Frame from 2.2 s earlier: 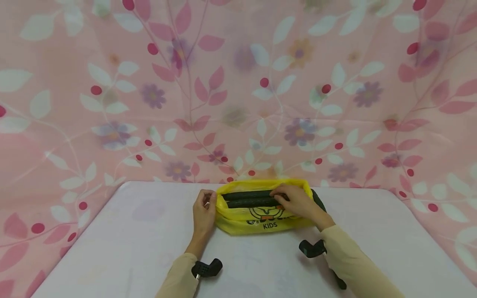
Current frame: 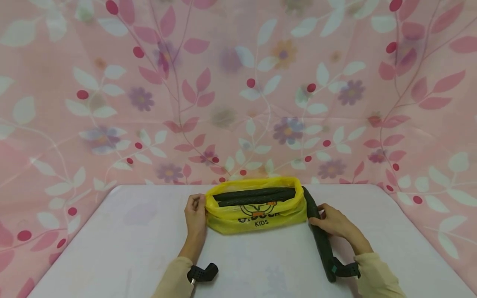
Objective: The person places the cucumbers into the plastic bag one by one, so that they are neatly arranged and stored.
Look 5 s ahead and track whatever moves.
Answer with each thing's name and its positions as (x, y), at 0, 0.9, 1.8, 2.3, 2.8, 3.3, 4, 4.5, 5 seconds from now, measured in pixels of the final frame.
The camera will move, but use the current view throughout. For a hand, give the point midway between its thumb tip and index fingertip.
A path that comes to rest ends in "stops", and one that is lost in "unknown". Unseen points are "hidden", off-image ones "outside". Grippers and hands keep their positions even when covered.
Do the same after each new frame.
long dark green cucumber: (319, 231) (326, 199) (329, 171) (326, 169) (311, 164) (296, 165) (273, 175) (263, 185) (258, 193)
left hand: (202, 197) (203, 194) (207, 189) (206, 188) (206, 189) (206, 188) (204, 189) stops
right hand: (313, 216) (326, 186) (331, 167) (328, 166) (311, 161) (297, 163) (275, 179) (266, 189) (261, 194)

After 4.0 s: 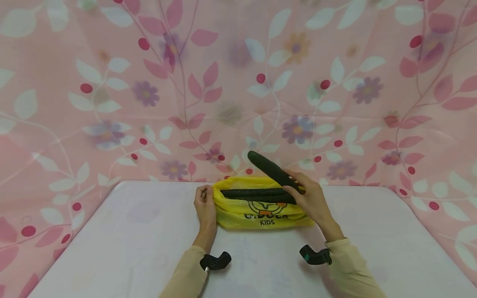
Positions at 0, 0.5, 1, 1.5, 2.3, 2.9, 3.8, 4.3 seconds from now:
long dark green cucumber: (282, 177) (271, 187) (265, 195) stops
right hand: (283, 180) (274, 190) (268, 196) (265, 202) (261, 202) (261, 200) (263, 200) (284, 196)

